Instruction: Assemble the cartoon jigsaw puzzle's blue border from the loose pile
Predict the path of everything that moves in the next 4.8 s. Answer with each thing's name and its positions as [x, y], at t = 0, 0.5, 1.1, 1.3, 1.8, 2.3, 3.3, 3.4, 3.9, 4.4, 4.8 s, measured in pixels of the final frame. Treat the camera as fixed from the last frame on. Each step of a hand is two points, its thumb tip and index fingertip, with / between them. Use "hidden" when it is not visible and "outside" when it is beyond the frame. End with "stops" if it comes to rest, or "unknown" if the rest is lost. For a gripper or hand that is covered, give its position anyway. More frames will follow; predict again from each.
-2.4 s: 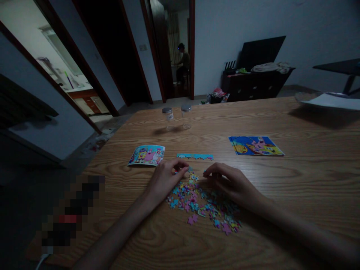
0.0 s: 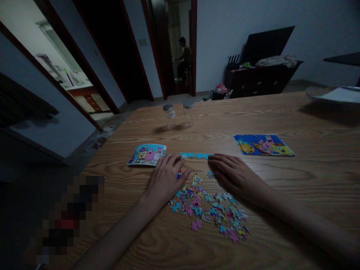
left hand: [189, 170]/[187, 162] [194, 174]/[188, 165] [174, 161]/[180, 155] [175, 167]/[181, 157] [182, 172]/[183, 158] [182, 173]/[184, 159] [179, 169]/[181, 157] [177, 167]/[181, 157] [169, 164]/[179, 162] [168, 171]/[174, 178] [169, 173]/[175, 179]
right hand: [217, 174]/[207, 165] [216, 173]/[208, 164] [217, 172]/[209, 164] [217, 172]/[208, 164] [217, 173]/[208, 166] [217, 173]/[208, 166] [219, 173]/[209, 166] [220, 173]/[210, 166] [231, 170]/[224, 173] [236, 179]/[237, 185] [235, 200]/[237, 199]

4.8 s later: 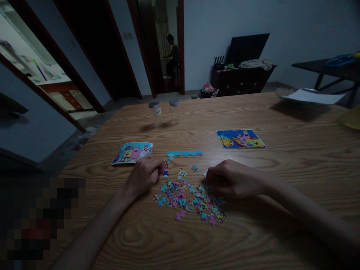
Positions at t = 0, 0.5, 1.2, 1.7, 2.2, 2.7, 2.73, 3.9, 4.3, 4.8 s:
pink and blue puzzle piece: hidden hidden hidden hidden [209, 188] [205, 155] [204, 155] [202, 159] [200, 159] [199, 158]
left hand: [155, 169]/[161, 175] [155, 168]/[161, 174] [156, 169]/[161, 175] [156, 169]/[161, 175] [156, 168]/[162, 174] [166, 159]/[175, 159] [169, 158]/[178, 158] [185, 162]/[191, 155] [187, 164]/[192, 155] [188, 164]/[192, 155]
right hand: [215, 189]/[217, 187] [206, 177]/[210, 177] [222, 200]/[223, 198] [225, 202]/[223, 201] [211, 191]/[217, 192] [206, 157]/[209, 162] [206, 157]/[208, 162] [208, 161]/[207, 163] [203, 161]/[202, 161] [202, 159]/[202, 158]

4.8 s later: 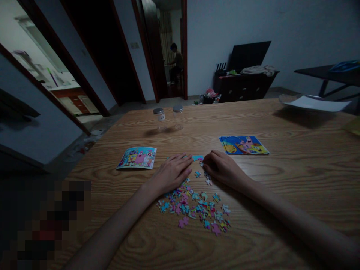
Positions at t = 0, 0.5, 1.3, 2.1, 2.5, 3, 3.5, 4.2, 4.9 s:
left hand: [191, 170]/[194, 161] [191, 172]/[194, 161] [192, 171]/[194, 160] [188, 167]/[193, 159] [176, 171]/[183, 167] [158, 212]/[165, 196] [163, 219]/[172, 201] [178, 221]/[182, 202] [162, 219]/[166, 199]
right hand: [205, 165]/[205, 164] [204, 165]/[205, 164] [202, 165]/[203, 164] [209, 170]/[199, 167] [213, 177]/[208, 183] [210, 181]/[200, 178] [200, 203]/[181, 190] [198, 211]/[180, 195] [197, 213]/[181, 194]

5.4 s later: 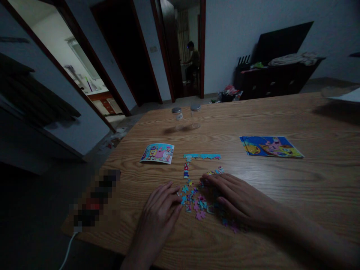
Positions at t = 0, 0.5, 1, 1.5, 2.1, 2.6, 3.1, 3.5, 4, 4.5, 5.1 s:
left hand: [177, 205]/[181, 203] [180, 204]/[183, 202] [188, 205]/[191, 196] [192, 211]/[201, 197] [197, 206]/[201, 203] [202, 211]/[205, 210] [205, 216]/[209, 215] [213, 182]/[219, 176] [209, 179]/[210, 175] [212, 180]/[211, 180] [214, 183]/[211, 183]
right hand: [219, 201]/[204, 178] [232, 182]/[233, 191] [231, 183]/[230, 192] [230, 188]/[226, 193] [229, 190]/[226, 195] [233, 205]/[232, 205] [229, 213]/[226, 213] [229, 176]/[229, 179] [230, 201]/[230, 202] [231, 213]/[227, 206] [220, 197]/[225, 203]

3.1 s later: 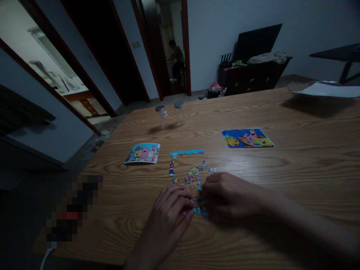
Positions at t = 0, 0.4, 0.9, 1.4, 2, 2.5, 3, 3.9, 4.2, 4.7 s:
multicolored edge puzzle piece: hidden [196, 172] [197, 171] [197, 174] [199, 178] [203, 175] [171, 158] stops
left hand: [190, 210]/[194, 208] [197, 177]/[202, 170] [194, 174]/[195, 170] [196, 175]/[196, 175] [197, 177]/[196, 178] [202, 174]/[202, 174] [169, 155]/[170, 154] [170, 157]/[173, 157] [170, 158]/[173, 160] [170, 156]/[172, 154]
right hand: [211, 204]/[209, 204] [210, 169]/[212, 172] [212, 193]/[212, 194] [214, 203]/[210, 198] [203, 191]/[208, 195] [209, 179]/[209, 184] [186, 187]/[176, 178] [175, 179]/[169, 173] stops

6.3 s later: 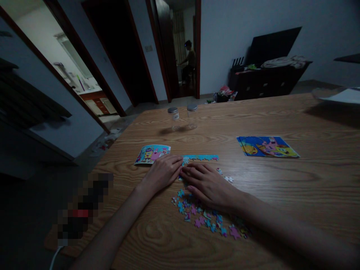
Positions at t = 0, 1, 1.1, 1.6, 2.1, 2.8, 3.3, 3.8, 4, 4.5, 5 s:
left hand: [181, 168]/[186, 163] [183, 170]/[186, 165] [183, 170]/[185, 165] [183, 173]/[185, 163] [190, 180]/[186, 165] [182, 170]/[184, 165] [184, 168]/[187, 161] stops
right hand: [187, 188]/[178, 174] [190, 177]/[183, 166] [190, 178]/[183, 167] [190, 179]/[183, 167] [189, 180]/[182, 168] [219, 146]/[206, 160] [241, 136]/[232, 161] [230, 143]/[219, 164] [224, 168]/[228, 177] [224, 193]/[220, 188] [237, 200]/[234, 195]

